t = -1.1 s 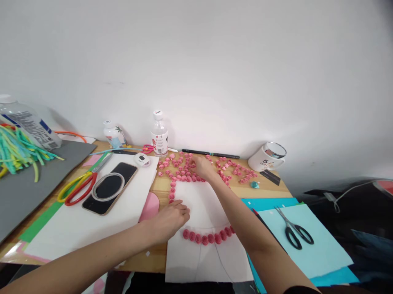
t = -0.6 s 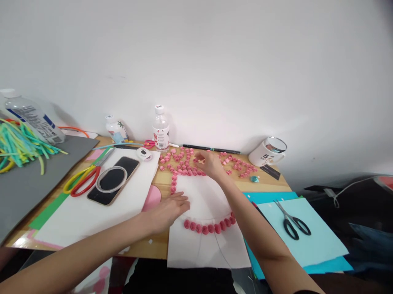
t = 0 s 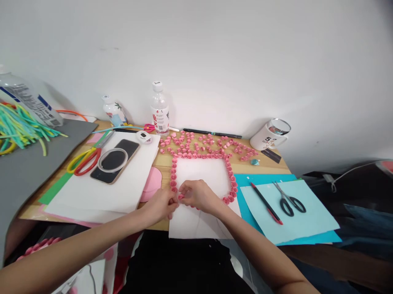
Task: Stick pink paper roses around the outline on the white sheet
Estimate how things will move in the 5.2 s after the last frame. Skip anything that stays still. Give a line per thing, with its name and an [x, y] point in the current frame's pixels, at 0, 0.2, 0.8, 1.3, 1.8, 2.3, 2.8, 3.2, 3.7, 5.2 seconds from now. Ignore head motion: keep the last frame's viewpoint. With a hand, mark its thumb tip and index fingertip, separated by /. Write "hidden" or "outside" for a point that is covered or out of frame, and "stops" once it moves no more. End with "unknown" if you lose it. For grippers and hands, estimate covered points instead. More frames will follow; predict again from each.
pink paper rose: hidden hidden hidden hidden hidden hidden hidden hidden [182, 133] [176, 191]
left hand: [178, 206]/[175, 210] [178, 200]/[174, 209] [186, 198]/[177, 206] [182, 199]/[175, 207] [184, 197]/[174, 207] [183, 193]/[173, 208] [181, 196]/[171, 208] [179, 198]/[170, 206] [178, 201]/[170, 208] [174, 193]/[173, 199]
right hand: [182, 201]/[180, 196] [183, 201]/[180, 199] [184, 200]/[180, 201] [184, 202]/[182, 201] [182, 204]/[185, 201] [201, 153]/[196, 155] [191, 133]/[186, 132] [193, 132]/[186, 130] [185, 138]/[179, 139] [179, 197]/[176, 195]

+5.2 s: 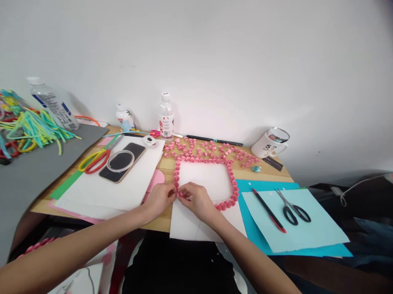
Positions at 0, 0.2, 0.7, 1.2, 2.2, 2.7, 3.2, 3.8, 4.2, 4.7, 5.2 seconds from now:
white sheet with rose outline: [207, 196] [207, 196] [207, 196] [207, 196] [207, 196] [209, 196] [205, 197] [201, 203] stops
pink paper rose: [178, 194] [178, 194] [179, 193] [177, 194] [179, 193] [170, 191] stops
left hand: [177, 194]/[176, 199] [177, 194]/[175, 199] [176, 194]/[175, 199] [180, 195]/[177, 199] [181, 193]/[180, 198] [178, 180]/[175, 176] [173, 177]/[169, 174] [171, 168]/[171, 169] [180, 169]/[179, 169] [183, 159]/[185, 159] [184, 160]/[182, 166]
right hand: [181, 198]/[178, 196] [183, 199]/[178, 197] [181, 199]/[178, 197] [180, 196]/[180, 197] [184, 193]/[181, 197] [254, 224]/[249, 220] [243, 228]/[240, 225] [205, 180]/[196, 177] [197, 177]/[190, 176] [283, 254]/[278, 253] [212, 181]/[204, 176]

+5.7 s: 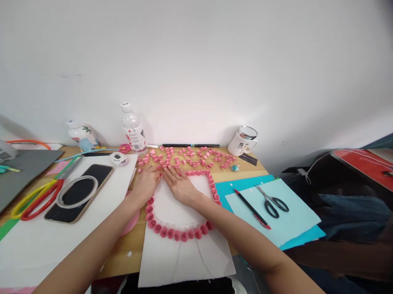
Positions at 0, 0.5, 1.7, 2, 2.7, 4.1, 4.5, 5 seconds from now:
left hand: [161, 175]/[158, 183] [159, 176]/[161, 178] [183, 188]/[183, 170] [177, 192]/[174, 175] [171, 187]/[168, 169] [168, 190]/[168, 174] [172, 188]/[171, 174] [171, 188]/[168, 171]
right hand: [170, 185]/[163, 174] [178, 180]/[173, 167] [198, 178]/[196, 165] [196, 186]/[194, 173] [180, 186]/[176, 172] [176, 186]/[170, 174] [178, 188]/[174, 176] [178, 186]/[170, 175]

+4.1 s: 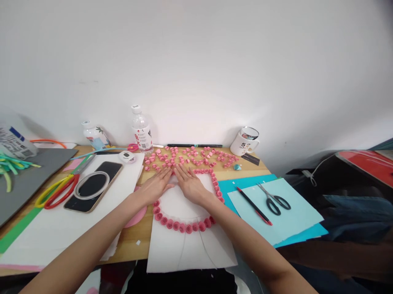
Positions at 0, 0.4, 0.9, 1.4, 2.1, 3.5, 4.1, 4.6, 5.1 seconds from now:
roll of white tape: [91, 185] [91, 185] [91, 185] [91, 185] [91, 185] [115, 160] [199, 209] [204, 202] [205, 204]
left hand: [173, 185]/[173, 170] [177, 184]/[175, 171] [176, 183]/[173, 167] [160, 172]/[164, 175] [155, 181]/[155, 188] [125, 171]/[125, 173] [191, 207]/[194, 204] [188, 204]/[194, 207] [188, 203]/[197, 200]
right hand: [180, 182]/[174, 170] [183, 183]/[178, 173] [182, 181]/[175, 171] [193, 189]/[185, 180] [222, 258]/[200, 226] [219, 246]/[217, 251] [210, 217]/[204, 213] [199, 215]/[197, 213] [200, 219]/[198, 217]

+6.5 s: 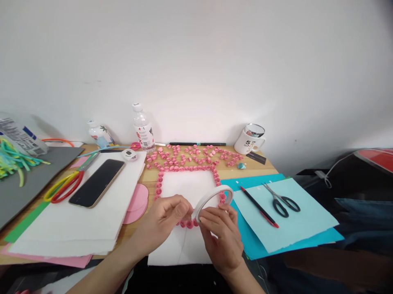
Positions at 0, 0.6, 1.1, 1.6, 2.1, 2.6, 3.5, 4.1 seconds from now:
roll of white tape: [212, 204] [207, 193] [210, 209] [231, 199] [232, 193] [147, 178] [115, 175] [115, 175]
strip of white tape: hidden hidden hidden [195, 199] [193, 200] [226, 148] [183, 166] [188, 172]
left hand: [190, 201]/[189, 221] [190, 203]/[188, 217] [186, 199]/[183, 211] [173, 198]/[167, 210] [166, 202]/[163, 213] [133, 191]/[132, 201] [162, 168]/[155, 178] [172, 172]/[167, 178]
right hand: [205, 218]/[199, 222] [221, 225]/[235, 210] [236, 206]/[223, 197] [226, 201]/[221, 197] [233, 197]/[232, 197] [227, 155]/[227, 151] [197, 169]/[197, 159] [205, 171]/[203, 171]

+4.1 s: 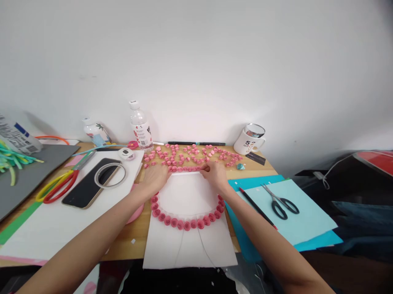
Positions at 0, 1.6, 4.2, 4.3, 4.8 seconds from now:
strip of white tape: [186, 172] [181, 173] [177, 172] [180, 173] [183, 172]
left hand: [169, 172]/[164, 178] [161, 173]/[161, 173] [156, 167]/[159, 170] [171, 183]/[173, 186] [169, 182]/[172, 179]

